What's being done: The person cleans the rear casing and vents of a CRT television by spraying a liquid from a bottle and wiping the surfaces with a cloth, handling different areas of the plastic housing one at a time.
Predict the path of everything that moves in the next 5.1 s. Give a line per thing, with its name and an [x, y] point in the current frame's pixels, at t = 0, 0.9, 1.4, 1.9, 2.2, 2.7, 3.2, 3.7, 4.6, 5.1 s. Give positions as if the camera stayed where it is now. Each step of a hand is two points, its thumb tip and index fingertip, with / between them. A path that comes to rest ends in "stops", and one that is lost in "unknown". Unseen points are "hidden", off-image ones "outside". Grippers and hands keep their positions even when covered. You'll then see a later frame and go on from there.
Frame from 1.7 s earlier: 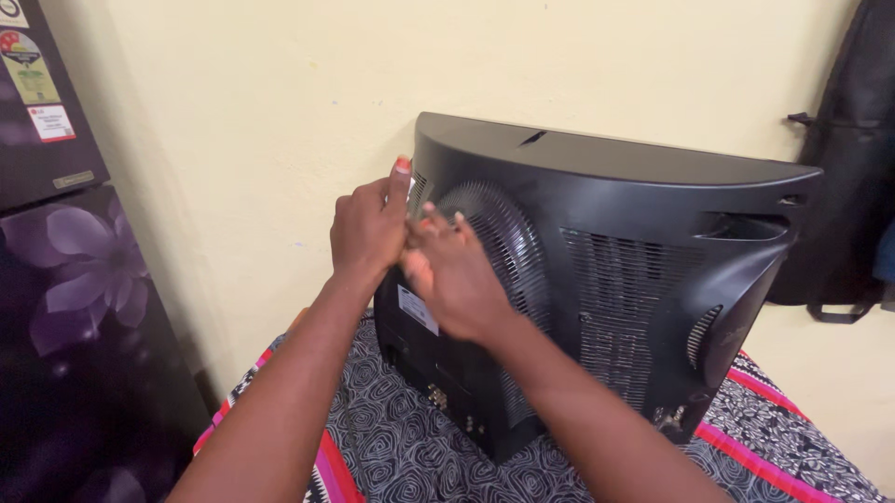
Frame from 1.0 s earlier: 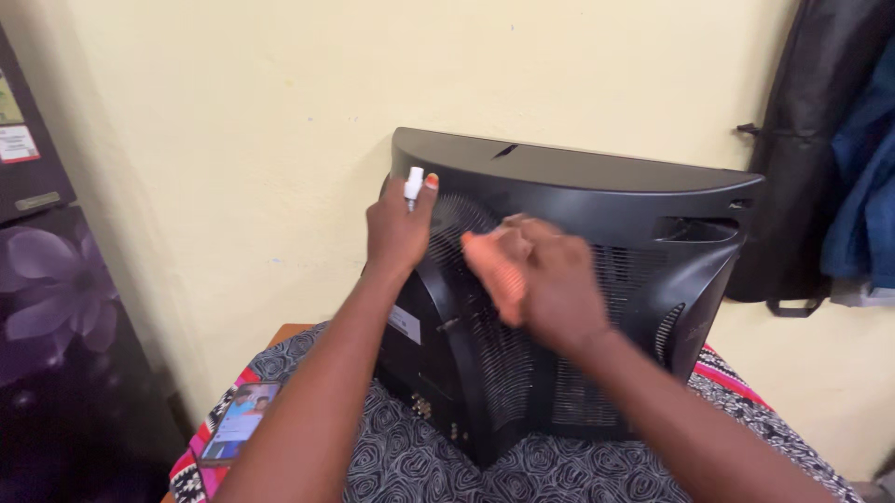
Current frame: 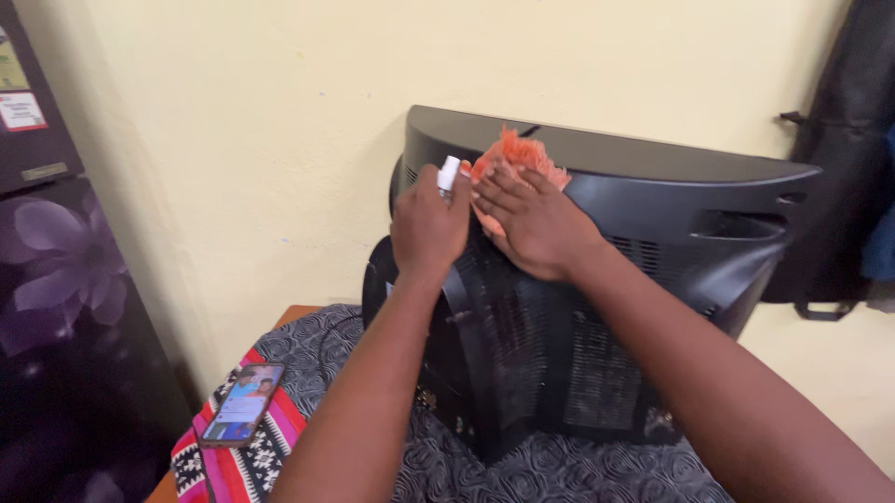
small white spray bottle: [446, 179] [449, 182] [451, 181] [454, 191] [564, 273] [671, 294] [730, 296] [651, 412] [764, 419] [794, 371]
orange cleaning cloth: [513, 168] [559, 172] [520, 253] [642, 318] [690, 434] [702, 442] [703, 440] [708, 454] [748, 453] [730, 457]
left hand: [465, 171]/[442, 190] [468, 173]/[440, 195] [472, 175]/[443, 194] [477, 180]/[444, 199] [604, 258]/[565, 283] [712, 275]/[674, 300] [773, 278]/[719, 296] [679, 393]/[647, 409] [792, 407]/[760, 416] [821, 351]/[788, 375]
right hand: [489, 234]/[476, 192] [527, 219]/[521, 168] [493, 296]/[493, 243] [634, 371]/[616, 314] [668, 454]/[675, 410] [703, 455]/[700, 420] [704, 457]/[702, 420] [725, 461]/[706, 419] [751, 456]/[717, 433] [751, 457]/[716, 437]

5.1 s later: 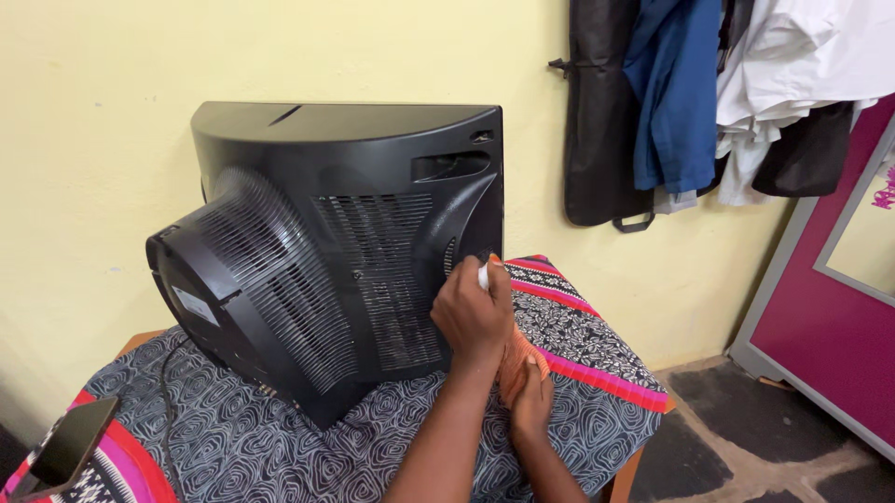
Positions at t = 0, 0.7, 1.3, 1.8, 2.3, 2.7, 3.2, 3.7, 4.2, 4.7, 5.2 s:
small white spray bottle: [484, 278] [401, 350] [397, 369] [394, 371] [398, 371] [396, 367] [395, 368] [390, 366] [389, 368] [383, 368] [360, 369]
orange cleaning cloth: [522, 362] [529, 355] [475, 193] [470, 290] [475, 201] [457, 258] [478, 170] [418, 250] [442, 187] [406, 237] [424, 278]
left hand: [494, 258]/[485, 282] [417, 338]/[413, 354] [410, 360]/[404, 371] [407, 359]/[402, 374] [411, 359]/[406, 373] [410, 357]/[404, 369] [406, 357]/[403, 367] [400, 358]/[397, 371] [398, 359]/[398, 373] [392, 357]/[393, 374] [368, 356]/[379, 373]
right hand: [532, 357]/[515, 349] [560, 347]/[544, 331] [457, 198]/[478, 157] [447, 305]/[472, 267] [454, 210]/[483, 174] [430, 275]/[461, 233] [447, 179]/[491, 148] [394, 290]/[397, 237] [402, 204]/[436, 162] [362, 270]/[387, 222] [418, 318]/[404, 269]

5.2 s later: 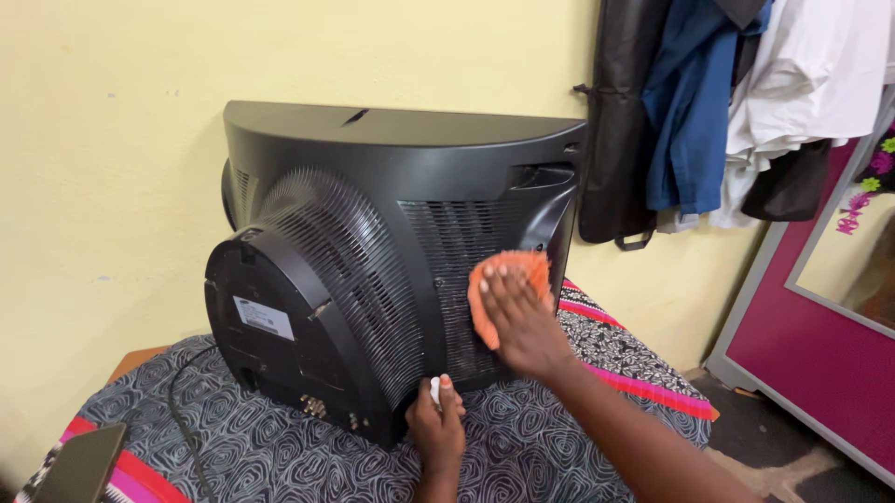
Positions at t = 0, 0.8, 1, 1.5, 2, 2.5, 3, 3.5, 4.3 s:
orange cleaning cloth: [508, 289] [511, 319] [543, 337] [672, 152] [560, 183] [561, 176] [521, 285] [609, 340] [557, 308]
right hand: [500, 332]/[486, 279] [471, 349]/[495, 304] [534, 361]/[523, 322] [658, 162]/[659, 137] [524, 211]/[538, 170] [541, 201]/[551, 165] [514, 335]/[502, 284] [628, 318]/[602, 323] [537, 314]/[565, 283]

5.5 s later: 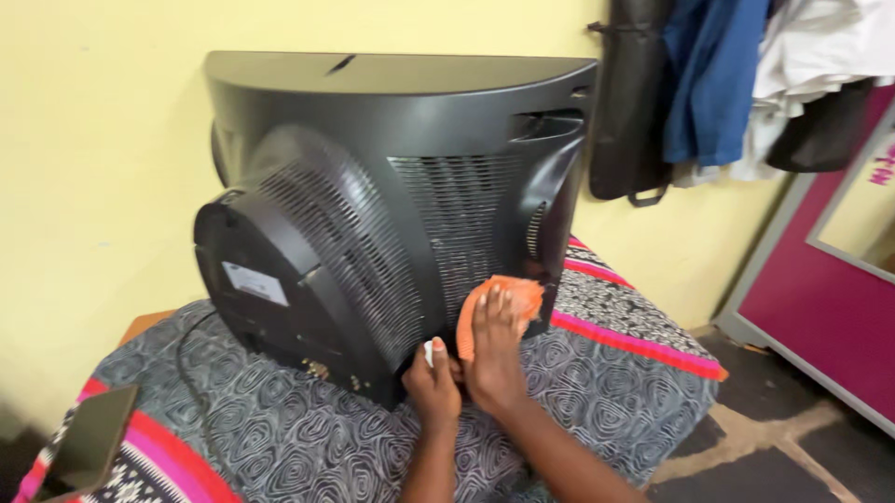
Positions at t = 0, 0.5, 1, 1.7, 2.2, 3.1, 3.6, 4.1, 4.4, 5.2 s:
small white spray bottle: [429, 355] [434, 362] [441, 389] [422, 419] hidden hidden [484, 382] [489, 363] [466, 334] [482, 323]
orange cleaning cloth: [498, 310] [501, 332] [520, 337] [521, 337] [522, 338] [526, 340] [532, 338] stops
left hand: [437, 342]/[447, 360] [444, 348]/[440, 358] [421, 371]/[447, 385] [391, 388]/[430, 413] [439, 389]/[453, 416] [473, 345]/[487, 371] [495, 363]/[490, 373] [502, 342]/[498, 366] [478, 314]/[476, 338] [497, 306]/[501, 334]
right hand: [464, 349]/[485, 297] [501, 383]/[484, 322] [522, 379]/[505, 328] [523, 381]/[505, 329] [527, 382]/[507, 331] [528, 380]/[513, 332] [532, 368]/[524, 327] [549, 351]/[545, 321] stops

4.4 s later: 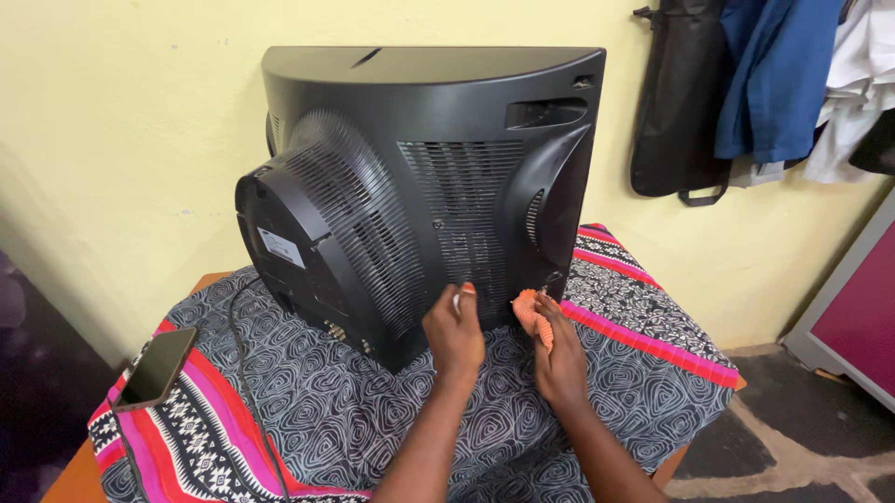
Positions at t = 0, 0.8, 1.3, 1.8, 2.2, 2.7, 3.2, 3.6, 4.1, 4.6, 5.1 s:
small white spray bottle: [456, 302] [470, 293] [425, 257] [436, 217] [422, 260] [407, 307] [404, 347] [340, 259] [291, 138] [298, 142] [295, 144]
orange cleaning cloth: [533, 314] [532, 316] [531, 317] [532, 318] [531, 318] [548, 309] [516, 118] [504, 144] [478, 169] [383, 147] [485, 116]
left hand: [467, 284]/[467, 308] [483, 278]/[488, 305] [411, 236]/[433, 257] [423, 192]/[444, 210] [488, 201]/[499, 230] [423, 304]/[417, 308] [416, 343]/[413, 345] [355, 258]/[342, 263] [300, 141]/[280, 149] [308, 149]/[286, 155] [304, 146]/[284, 157]
right hand: [540, 331]/[540, 302] [540, 332]/[539, 303] [539, 331]/[538, 305] [538, 333]/[539, 303] [539, 332]/[541, 305] [547, 309]/[546, 294] [491, 144]/[515, 96] [465, 178]/[495, 128] [463, 208]/[468, 152] [377, 193]/[370, 135] [474, 156]/[476, 98]

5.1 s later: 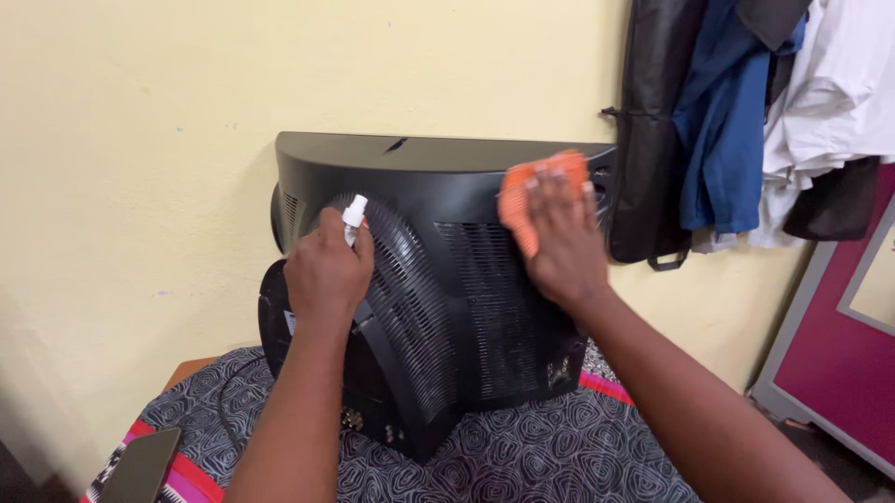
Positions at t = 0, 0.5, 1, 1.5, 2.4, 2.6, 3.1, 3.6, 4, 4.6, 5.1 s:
small white spray bottle: [352, 221] [355, 217] [354, 216] [356, 218] [357, 217] [350, 219] [375, 234] [442, 286] [437, 284] [449, 281] [445, 283]
orange cleaning cloth: [541, 196] [469, 195] [450, 281] [542, 265] [407, 250] [401, 267] [532, 297] [480, 312] [488, 346] [456, 349] [476, 387]
left hand: [362, 222]/[339, 233] [366, 223]/[341, 233] [365, 219]/[340, 227] [367, 224]/[340, 229] [371, 223]/[344, 229] [365, 220]/[338, 231] [388, 236]/[360, 243] [449, 291]/[427, 289] [446, 288]/[423, 288] [457, 289]/[433, 288] [455, 289]/[430, 290]
right hand: [528, 232]/[534, 179] [429, 234]/[442, 178] [440, 323]/[423, 270] [529, 300]/[533, 249] [371, 288]/[377, 233] [387, 308]/[384, 256] [539, 332]/[519, 284] [451, 344]/[461, 298] [495, 382]/[470, 345] [430, 384]/[436, 336] [490, 421]/[456, 384]

